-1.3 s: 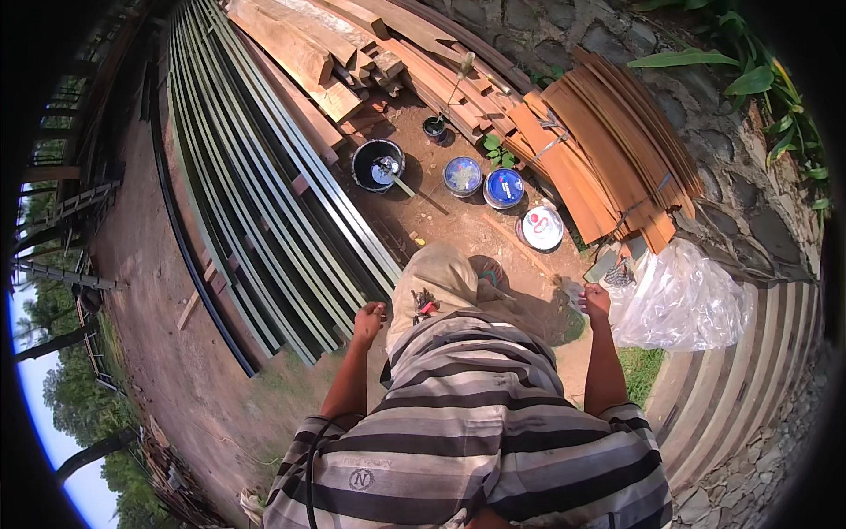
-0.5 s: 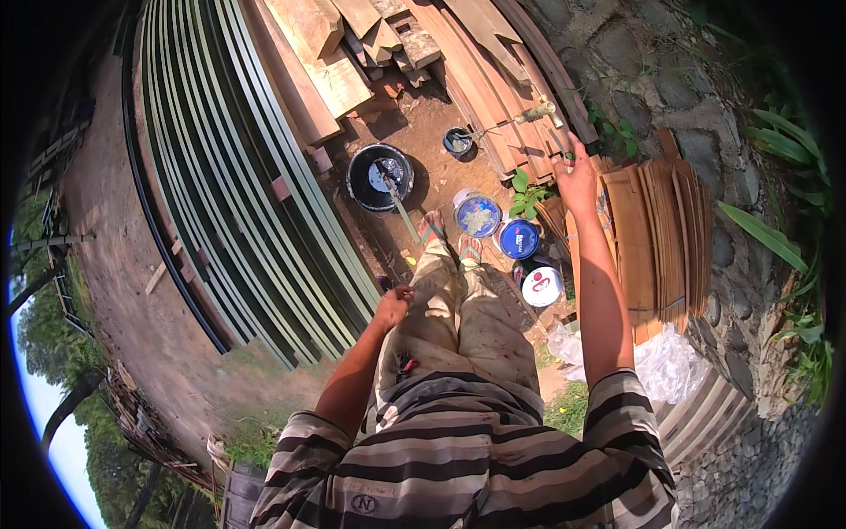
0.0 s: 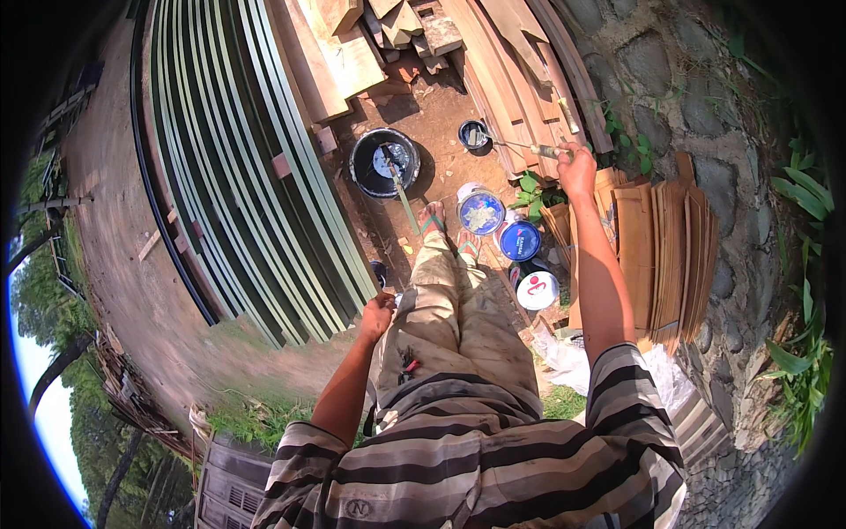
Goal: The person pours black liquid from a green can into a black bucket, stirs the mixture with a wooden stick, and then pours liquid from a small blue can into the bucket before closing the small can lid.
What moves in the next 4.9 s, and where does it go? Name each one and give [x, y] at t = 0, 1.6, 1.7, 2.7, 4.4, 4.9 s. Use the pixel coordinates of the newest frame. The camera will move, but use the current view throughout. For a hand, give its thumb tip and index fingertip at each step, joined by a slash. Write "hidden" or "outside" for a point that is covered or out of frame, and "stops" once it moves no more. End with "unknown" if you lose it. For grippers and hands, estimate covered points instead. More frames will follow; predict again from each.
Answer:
left hand: [391, 301]/[393, 299] [425, 365]/[414, 355] [426, 370]/[417, 359] [464, 410]/[455, 401] [273, 426]/[281, 422] [209, 409]/[212, 409]
right hand: [562, 151]/[565, 145] [509, 339]/[512, 331] [508, 338]/[511, 330] [516, 372]/[518, 366] [225, 371]/[227, 367] [180, 371]/[182, 366]

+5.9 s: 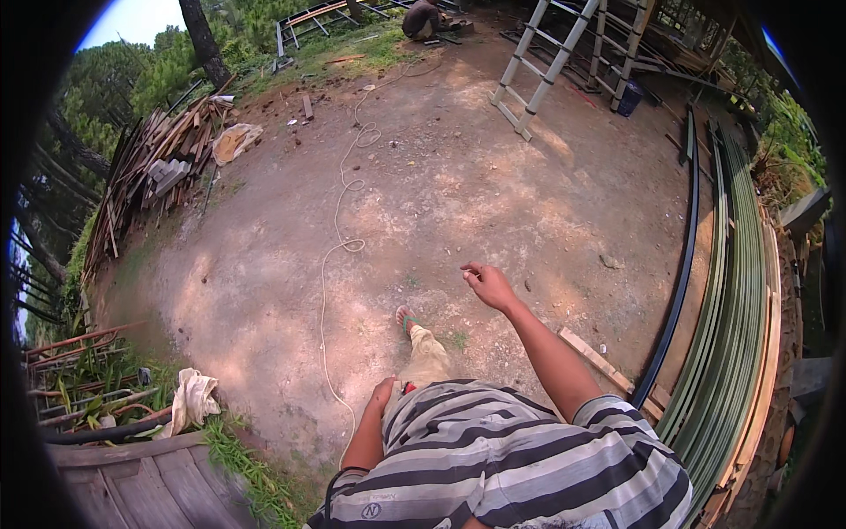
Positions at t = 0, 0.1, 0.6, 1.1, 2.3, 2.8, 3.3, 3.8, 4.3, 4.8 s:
left hand: [394, 374]/[397, 377] [374, 355]/[386, 362] [362, 258]/[373, 272] [363, 147]/[364, 156] [343, 60]/[344, 62] [328, 65]/[329, 66] [327, 35]/[327, 38] [330, 43]/[331, 45] [330, 21]/[330, 23] [343, 17]/[344, 18]
right hand: [467, 277]/[464, 270] [473, 259]/[471, 255] [508, 330]/[514, 330] [436, 83]/[437, 85] [402, 30]/[402, 33] [402, 48]/[403, 49] [385, 37]/[384, 39] [381, 14]/[381, 16] [377, 17]/[378, 19] [385, 13]/[385, 15]

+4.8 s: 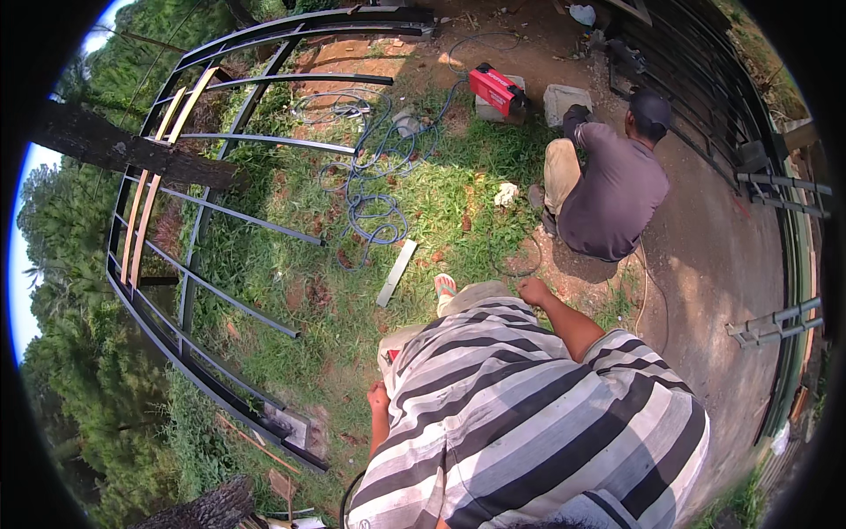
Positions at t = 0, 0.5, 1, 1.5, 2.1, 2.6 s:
left hand: [381, 380]/[384, 379] [360, 296]/[364, 297] [322, 174]/[325, 173] [346, 127]/[348, 127] [380, 68]/[380, 72] [356, 85]/[357, 88]
right hand: [518, 289]/[518, 290] [495, 208]/[494, 209] [479, 145]/[480, 147] [462, 60]/[464, 62] [452, 23]/[453, 27] [445, 30]/[447, 34]

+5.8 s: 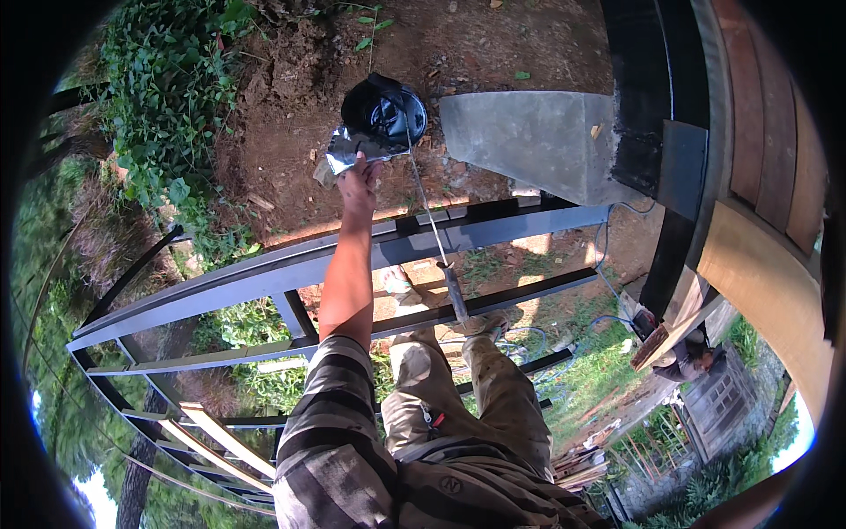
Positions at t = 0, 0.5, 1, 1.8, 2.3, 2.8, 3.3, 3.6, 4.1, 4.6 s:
black-lined paint bucket with foil grip: [381, 119] [368, 143] [333, 269] [526, 365] [596, 393] [634, 389] [656, 387] [656, 391] [670, 383] [689, 381]
long paint roller with dark handle: [434, 227] [428, 264] [430, 351] [555, 463] [567, 468] [610, 439] [632, 440] [639, 443] [652, 441] [678, 431]
left hand: [361, 152]/[362, 152] [344, 183]/[351, 187] [341, 288]/[344, 287] [476, 365]/[467, 363] [565, 382]/[556, 379] [616, 376]/[613, 370] [644, 372]/[639, 370] [652, 376]/[646, 372] [671, 371]/[668, 365] [693, 368]/[691, 362]

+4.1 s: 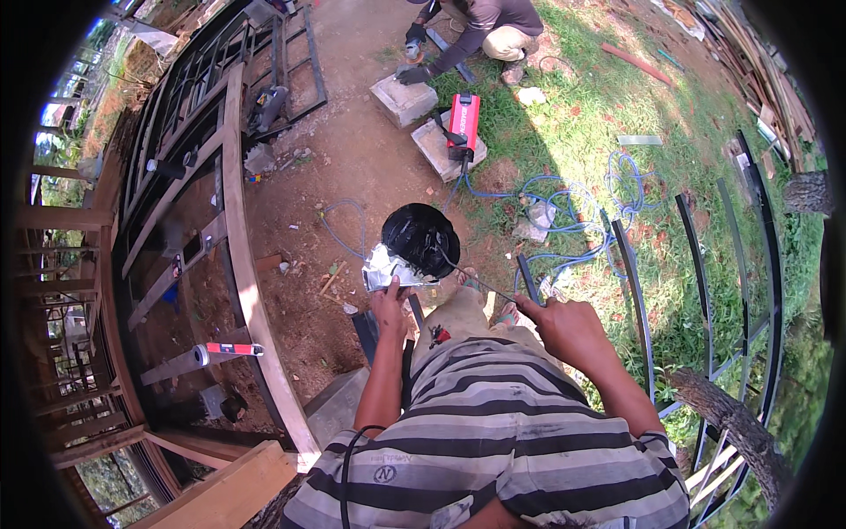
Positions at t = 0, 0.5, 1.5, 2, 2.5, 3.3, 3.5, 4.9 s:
black-lined paint bucket with foil grip: [419, 243] [410, 179] [553, 64] [615, 15] [623, 6] outside outside outside
long paint roller with dark handle: [485, 284] [459, 200] [614, 54] [664, 16] outside outside outside outside
left hand: [395, 276]/[397, 274] [382, 208]/[384, 207] [532, 60]/[528, 65] [596, 10]/[594, 14] [611, 1]/[609, 4] outside outside outside
right hand: [549, 322]/[521, 296] [518, 246]/[496, 215] [648, 87]/[636, 74] [694, 43]/[682, 32] [686, 11]/[674, 5] outside outside outside

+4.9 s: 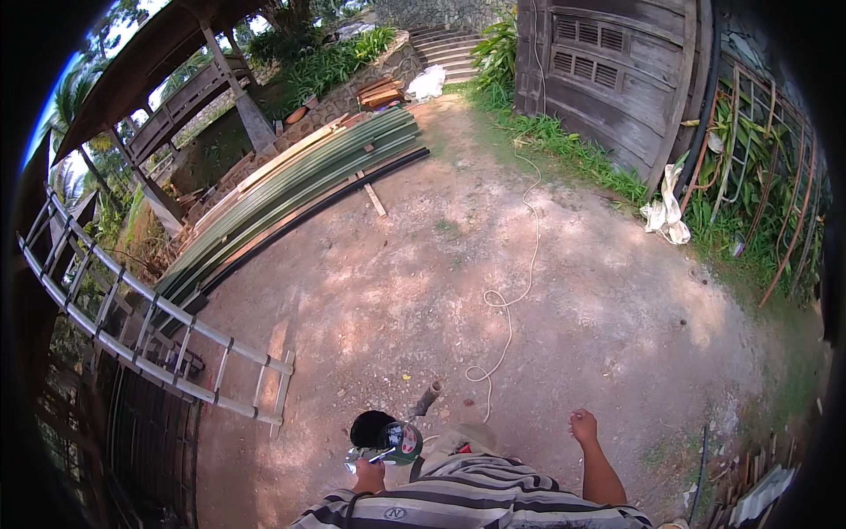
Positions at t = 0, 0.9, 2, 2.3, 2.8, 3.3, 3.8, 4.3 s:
black-lined paint bucket with foil grip: [385, 438] [424, 272] [438, 163] [435, 148] [429, 121] [421, 102] [408, 89] [403, 102]
long paint roller with dark handle: [414, 414] [450, 257] [452, 151] [450, 139] [441, 114] [437, 95] [424, 83] [416, 92]
left hand: [374, 460]/[363, 463] [407, 273]/[413, 277] [429, 155]/[431, 159] [423, 139]/[425, 145] [421, 115]/[423, 118] [414, 96]/[415, 99] [404, 85]/[405, 87] [400, 100]/[401, 101]
right hand: [568, 420]/[568, 417] [597, 314]/[595, 316] [536, 139]/[535, 139] [528, 130]/[527, 130] [476, 76]/[476, 78] [482, 90]/[482, 91] [452, 75]/[453, 76] [441, 75]/[443, 77]

